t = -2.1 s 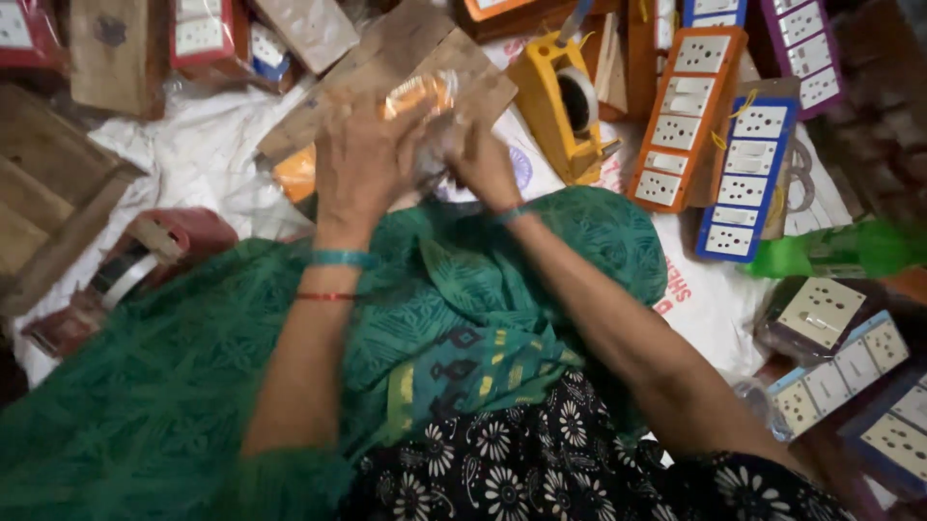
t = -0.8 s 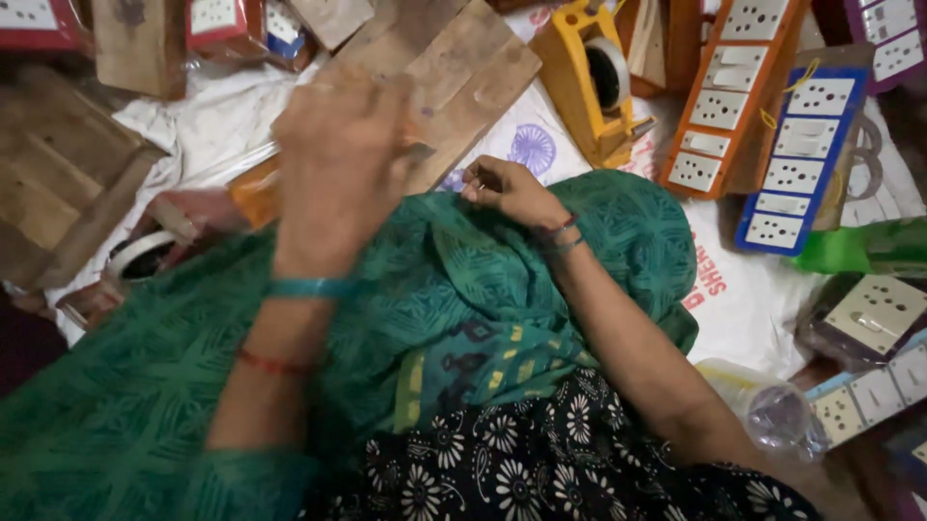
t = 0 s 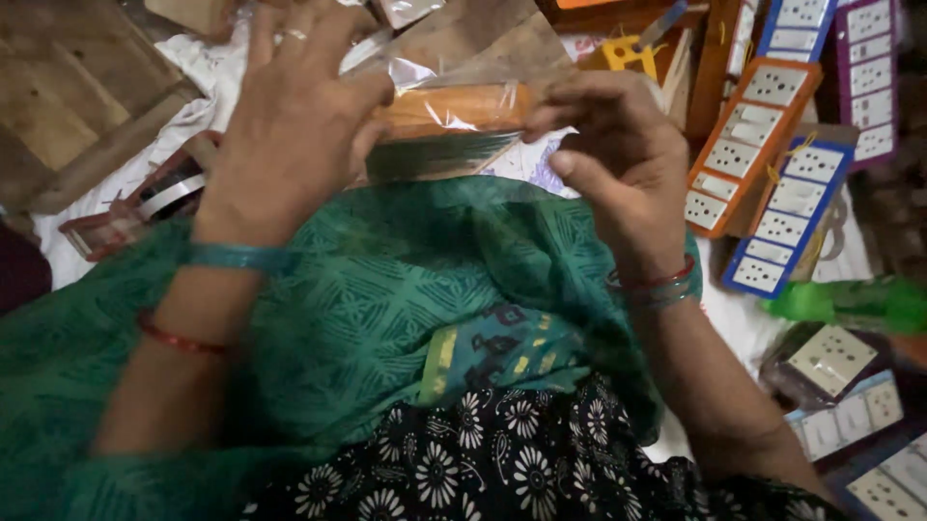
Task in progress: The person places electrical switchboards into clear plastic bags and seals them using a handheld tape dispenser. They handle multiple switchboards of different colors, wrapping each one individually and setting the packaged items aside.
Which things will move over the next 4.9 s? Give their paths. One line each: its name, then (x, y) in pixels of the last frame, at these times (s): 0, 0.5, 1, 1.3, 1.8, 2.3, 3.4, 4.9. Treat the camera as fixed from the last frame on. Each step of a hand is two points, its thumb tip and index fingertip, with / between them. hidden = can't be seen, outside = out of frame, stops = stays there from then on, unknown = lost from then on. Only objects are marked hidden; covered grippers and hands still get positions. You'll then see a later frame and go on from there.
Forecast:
orange switchboard in clear plastic wrap: (420, 123) (444, 110) (438, 131) (442, 130) (437, 126) (438, 132) (438, 93) (433, 127)
left hand: (381, 130)/(378, 95) (399, 151)/(414, 127) (394, 169)/(396, 161) (391, 165)/(399, 161) (407, 163)/(404, 160) (535, 162)/(520, 119) (510, 109)/(506, 88) outside
right hand: (553, 157)/(559, 103) (503, 158)/(478, 75) (493, 152)/(490, 124) (500, 123)/(502, 112) (510, 111)/(528, 104) (595, 83)/(615, 67) (512, 126)/(519, 85) (497, 144)/(467, 108)

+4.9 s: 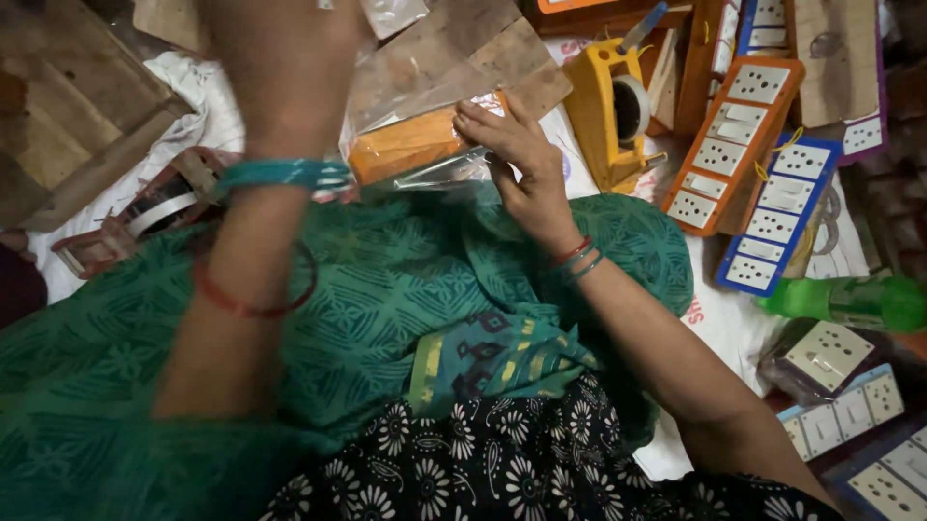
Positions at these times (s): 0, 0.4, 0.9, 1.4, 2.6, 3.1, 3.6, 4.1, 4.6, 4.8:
orange switchboard in clear plastic wrap: (427, 142) (423, 138) (421, 138) (419, 129) (421, 124) (415, 103) (423, 112) (428, 115) (428, 123) (430, 124)
left hand: outside (400, 208)/(372, 151) (394, 174)/(415, 144) (394, 124)/(391, 103) (438, 139)/(440, 125) (421, 101)/(413, 85) (378, 116)/(389, 80) (383, 111)/(391, 102) (397, 126)/(400, 103) (399, 143)/(407, 100)
right hand: (494, 157)/(461, 122) (492, 151)/(463, 119) (488, 154)/(465, 119) (464, 99)/(470, 67) (485, 163)/(460, 132) (438, 109)/(422, 64) (460, 98)/(444, 70) (471, 95)/(463, 92) (468, 108)/(475, 105) (485, 116)/(486, 119)

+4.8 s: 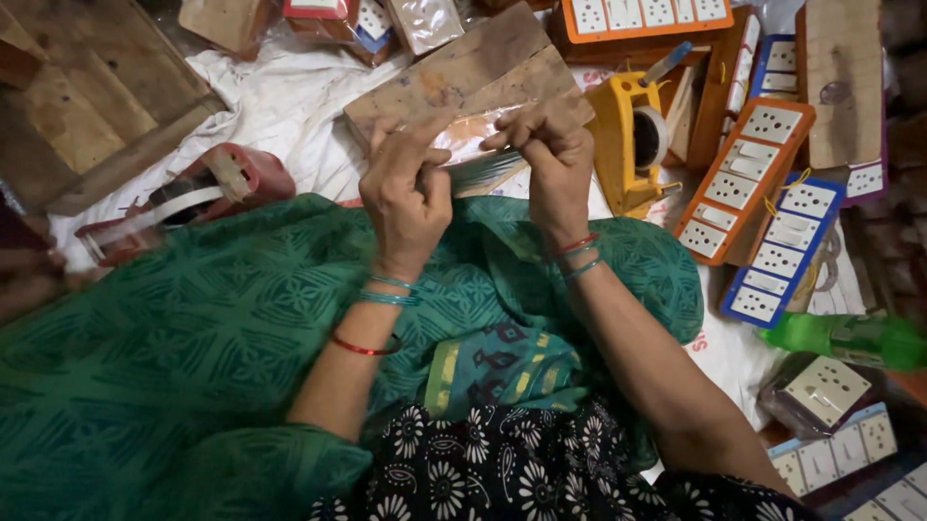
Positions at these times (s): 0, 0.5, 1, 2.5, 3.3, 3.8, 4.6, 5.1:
orange switchboard in clear plastic wrap: (466, 142) (464, 121) (448, 122) (467, 132) (463, 132) (475, 138) (494, 114) (448, 85)
left hand: (437, 158)/(451, 118) (460, 141)/(459, 132) (433, 162)/(440, 149) (480, 154)/(482, 145) (487, 159)/(502, 117) (494, 186)/(486, 107) (458, 154)/(377, 74) (411, 113)/(333, 48)
right hand: (517, 138)/(518, 141) (553, 130)/(552, 129) (654, 168)/(646, 168) (650, 201)/(651, 207) (521, 136)/(542, 129) (515, 175)/(528, 158) (659, 165)/(656, 171) (655, 210)/(651, 212)

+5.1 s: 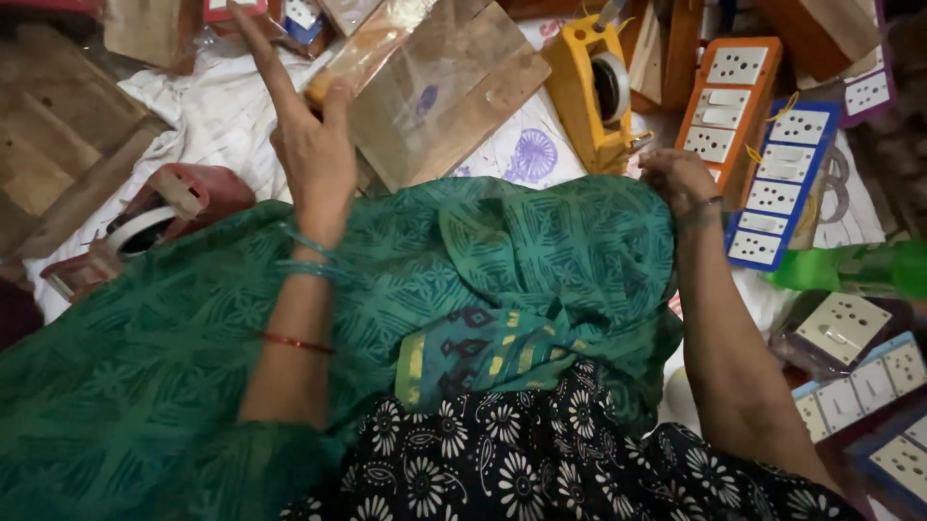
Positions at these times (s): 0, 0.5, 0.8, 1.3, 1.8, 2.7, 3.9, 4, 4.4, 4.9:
orange switchboard in clear plastic wrap: (377, 58) (439, 84) (441, 87) (453, 102) (449, 102) (433, 97) (454, 94) (452, 94) (419, 112) (400, 121)
left hand: (345, 96)/(243, 39) (403, 133)/(303, 73) (403, 129)/(309, 67) (413, 130)/(418, 82) (478, 130)/(450, 38) (454, 123)/(441, 34) (449, 127)/(461, 78) (450, 129)/(463, 80) (410, 156)/(346, 103) (436, 130)/(394, 76)
right hand: (639, 157)/(635, 161) (620, 119)/(619, 122) (447, 108)/(458, 104) (452, 135)/(485, 133) (643, 103)/(659, 101) (618, 154)/(621, 160) (479, 122)/(508, 115) (472, 129)/(495, 122) (463, 181)/(478, 175) (470, 177)/(477, 178)

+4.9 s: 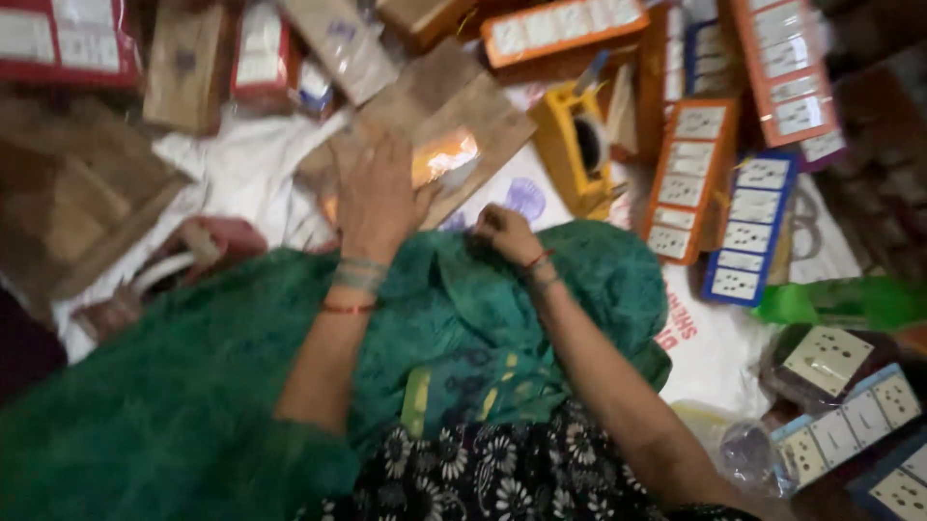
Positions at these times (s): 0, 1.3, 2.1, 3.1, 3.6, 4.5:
orange switchboard in clear plastic wrap: (403, 177) (382, 190) stops
left hand: (435, 185)/(398, 140) (286, 222)/(276, 203) (300, 220)/(295, 199) (323, 225)/(308, 203) (298, 206)/(280, 176) (424, 198)/(420, 165)
right hand: (467, 224)/(474, 225) (501, 183)/(500, 189) (512, 172)/(507, 177) (458, 212)/(462, 220) (473, 200)/(473, 205) (621, 175)/(617, 174)

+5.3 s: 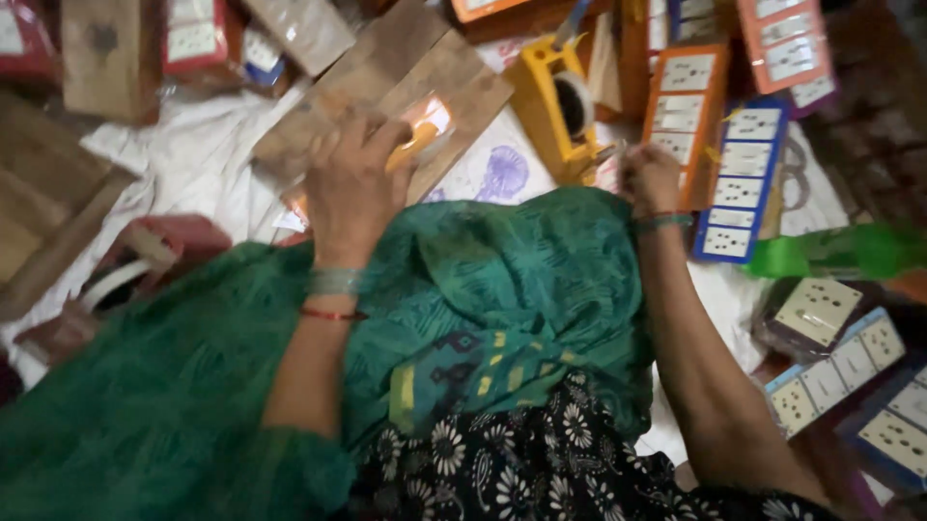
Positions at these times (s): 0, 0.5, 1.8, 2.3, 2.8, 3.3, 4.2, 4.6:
orange switchboard in clear plastic wrap: (377, 159) (375, 163) (380, 133) (342, 129) (350, 136) (358, 125) (384, 134) (386, 126)
left hand: (409, 165)/(399, 128) (408, 160)/(414, 110) (385, 171)/(367, 107) (422, 190)/(396, 104) (444, 182)/(399, 127) (443, 186)/(438, 148) (384, 167)/(376, 112) (387, 180)/(387, 131)
right hand: (616, 150)/(612, 150) (433, 138)/(454, 111) (595, 119)/(595, 126) (578, 178)/(584, 181) (491, 153)/(489, 154) (465, 170)/(473, 148) (587, 125)/(586, 117) (609, 143)/(611, 149)

